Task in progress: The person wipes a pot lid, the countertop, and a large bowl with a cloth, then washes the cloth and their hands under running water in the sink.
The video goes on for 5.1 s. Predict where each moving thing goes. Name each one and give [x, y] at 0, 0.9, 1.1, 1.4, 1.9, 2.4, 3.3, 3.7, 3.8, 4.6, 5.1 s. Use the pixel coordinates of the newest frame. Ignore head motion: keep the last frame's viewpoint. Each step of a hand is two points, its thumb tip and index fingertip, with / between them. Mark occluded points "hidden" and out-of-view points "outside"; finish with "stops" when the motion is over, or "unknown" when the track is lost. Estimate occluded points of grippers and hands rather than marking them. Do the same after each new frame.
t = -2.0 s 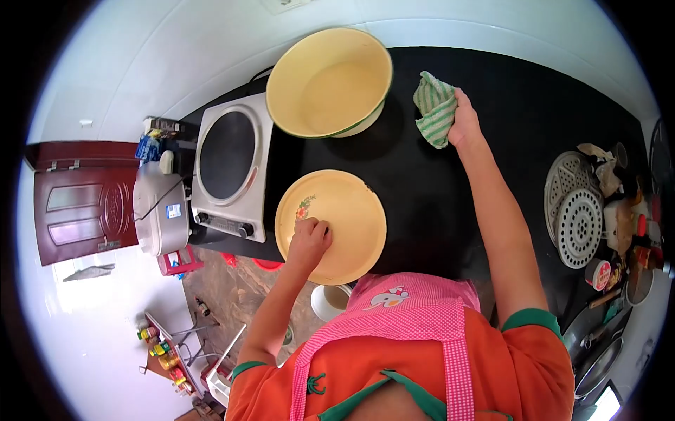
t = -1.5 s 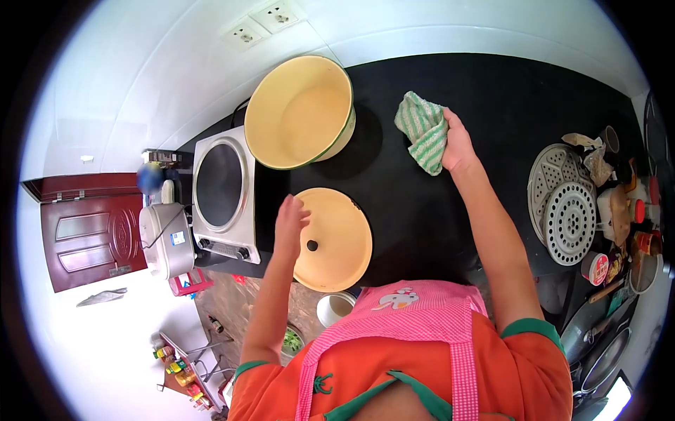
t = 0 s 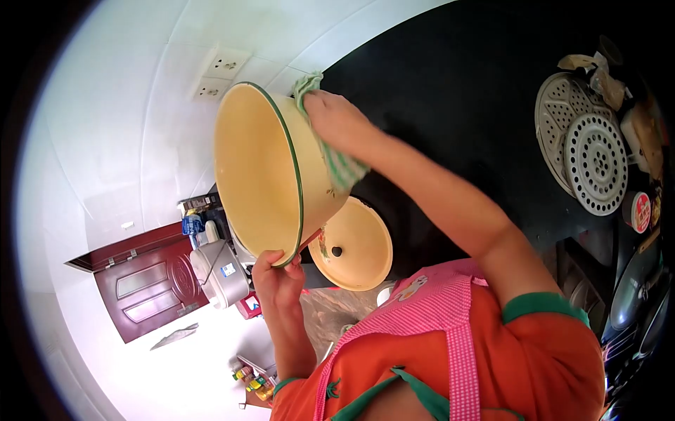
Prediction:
large yellow enamel bowl: [276, 171] [261, 173] [268, 175] [268, 169] [318, 191] [387, 217] [441, 244] [399, 218] [399, 222] [400, 214] [421, 184]
green striped cloth: [332, 142] [328, 125] [320, 85] [337, 137] [377, 133] [446, 155] [523, 273] [529, 252] [532, 233] [505, 266] [530, 275]
left hand: [278, 252]/[285, 233] [260, 261]/[267, 230] [265, 256]/[274, 232] [272, 256]/[277, 230] [295, 269]/[302, 240] [329, 243]/[343, 221] [416, 204]/[418, 183] [418, 187]/[409, 167] [421, 188]/[411, 167] [416, 186]/[409, 168] [434, 204]/[433, 182]
right hand: [310, 107]/[304, 113] [318, 102]/[304, 105] [316, 131]/[311, 110] [326, 189]/[317, 158] [314, 112]/[312, 115] [453, 175]/[437, 178] [506, 299]/[511, 273] [508, 289]/[509, 265] [523, 263]/[514, 242] [487, 291]/[490, 271] [505, 299]/[511, 282]

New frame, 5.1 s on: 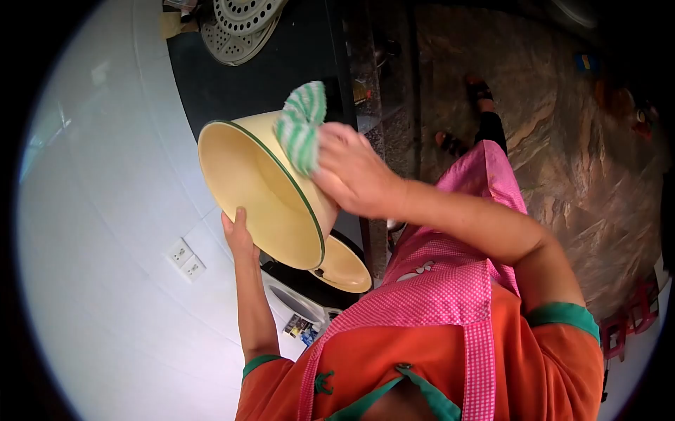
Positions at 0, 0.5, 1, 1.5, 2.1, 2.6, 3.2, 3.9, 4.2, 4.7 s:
large yellow enamel bowl: [268, 189] [263, 188] [271, 191] [277, 204] [269, 199] [264, 198] [286, 208] [277, 208] [276, 208] [267, 189]
green striped cloth: [302, 126] [328, 170] [267, 126] [242, 114] [292, 151] [241, 115] [249, 119] [223, 120] stops
left hand: [241, 208]/[234, 199] [235, 212]/[228, 203] [219, 185]/[216, 177] [213, 156]/[213, 157] [213, 151]/[216, 143] [211, 153]/[216, 126] [215, 210]/[223, 206] [199, 164]/[199, 165] [200, 165]/[200, 166] [197, 157]/[196, 158]
right hand: [318, 181]/[305, 162] [320, 213]/[310, 192] [290, 174]/[276, 155] [258, 135]/[254, 134] [300, 187]/[286, 169] [251, 117]/[256, 130] [245, 108]/[243, 122] [235, 128]/[244, 135] [245, 128]/[245, 127] [237, 136]/[237, 133]

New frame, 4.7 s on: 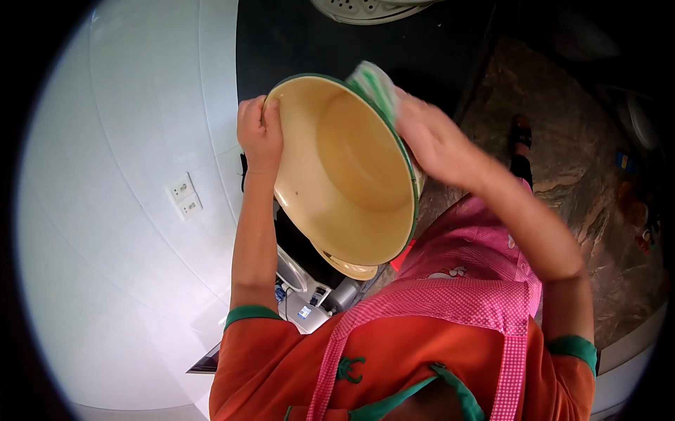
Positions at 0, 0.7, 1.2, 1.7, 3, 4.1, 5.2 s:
large yellow enamel bowl: [343, 168] [341, 176] [339, 177] [342, 175] [333, 192] [333, 192] [349, 159]
green striped cloth: [373, 89] [371, 76] [372, 61] [382, 48] [465, 291] [534, 290] [526, 193]
left hand: [278, 101]/[272, 100] [272, 147]/[263, 130] [234, 230]/[230, 229] [282, 289]/[281, 288] [462, 299]/[447, 283] [528, 301]/[514, 300] [285, 195]/[264, 198]
right hand: [391, 125]/[375, 112] [380, 71]/[370, 81] [382, 68]/[376, 73] [394, 62]/[385, 65] [468, 303]/[468, 286] [569, 268]/[534, 240] [535, 182]/[528, 160]

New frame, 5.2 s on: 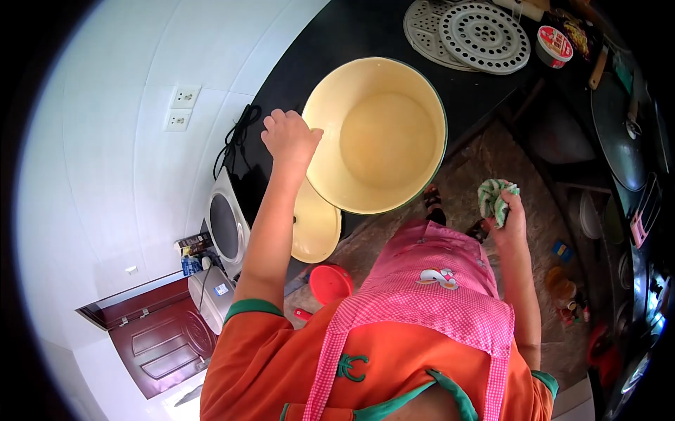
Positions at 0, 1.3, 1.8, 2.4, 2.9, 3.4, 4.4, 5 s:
large yellow enamel bowl: [373, 135] [369, 139] [368, 139] [359, 147] [356, 144] [357, 134] [359, 128] [358, 135]
green striped cloth: [495, 200] [459, 141] [457, 140] [435, 179] [429, 94] [456, 134] [464, 127] [448, 175]
left hand: [314, 132]/[293, 125] [324, 126]/[309, 119] [310, 119]/[304, 121] [336, 80]/[322, 94] [351, 70]/[327, 84] [351, 72]/[328, 89] [351, 76]/[330, 95] [367, 67]/[336, 79]
right hand: [504, 191]/[500, 180] [454, 135]/[461, 115] [453, 135]/[457, 116] [427, 187]/[449, 152] [434, 95]/[430, 87] [451, 151]/[453, 135] [455, 145]/[461, 126] [434, 196]/[448, 170]

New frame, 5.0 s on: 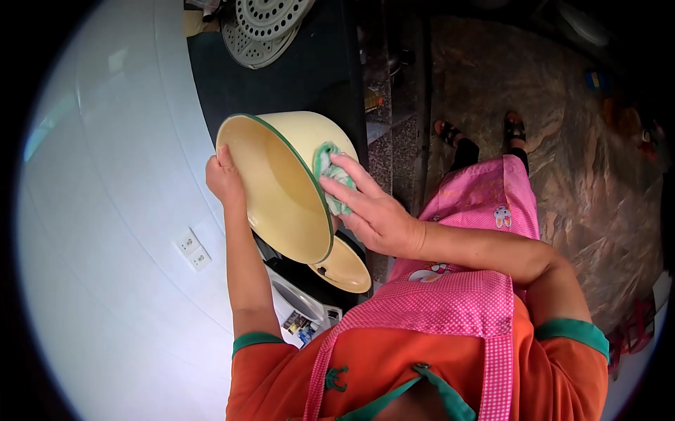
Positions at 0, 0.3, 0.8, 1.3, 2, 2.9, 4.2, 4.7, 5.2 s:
large yellow enamel bowl: [285, 184] [284, 187] [288, 185] [289, 184] [286, 180] [283, 182] outside hidden hidden
green striped cloth: [333, 177] [274, 115] [346, 144] [350, 165] [311, 130] [313, 124] hidden hidden hidden
left hand: [224, 144]/[228, 167] [230, 132]/[226, 151] [234, 129]/[224, 147] [244, 132]/[228, 142] [270, 142]/[240, 133] [283, 155]/[246, 139] unknown
right hand: [344, 207]/[322, 178] [289, 131]/[274, 119] [353, 170]/[337, 147] [363, 195]/[344, 167] [326, 164]/[303, 147] [311, 106]/[301, 111] unknown

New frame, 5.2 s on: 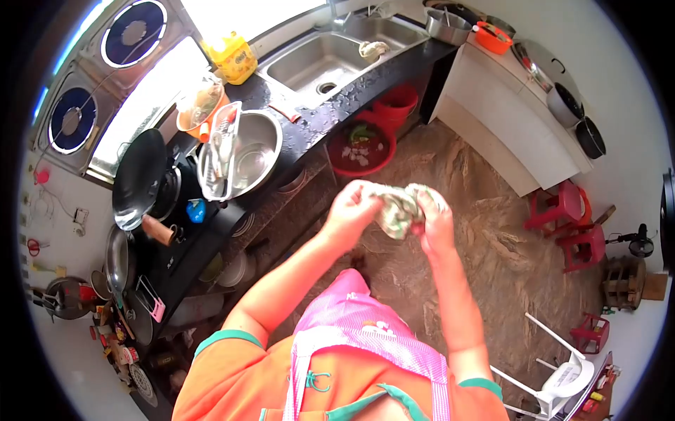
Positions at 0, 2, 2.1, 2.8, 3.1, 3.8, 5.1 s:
green striped cloth: [399, 209] [333, 27] [339, 31] [328, 37] [320, 31] [344, 29] [351, 19]
beige rag: [372, 49] [372, 49] [372, 49] [372, 49] [372, 49] [372, 49] [334, 33]
left hand: [379, 200]/[380, 193] [317, 30]/[325, 27] [322, 27]/[329, 27] [318, 34]/[318, 34] [319, 27]/[325, 26] [350, 44]/[347, 53] [323, 31]/[330, 30]
right hand: [421, 193]/[412, 190] [322, 21]/[324, 23] [321, 21]/[324, 24] [326, 33]/[325, 38] [319, 31]/[320, 31] [341, 25]/[341, 26] [337, 26]/[331, 23]

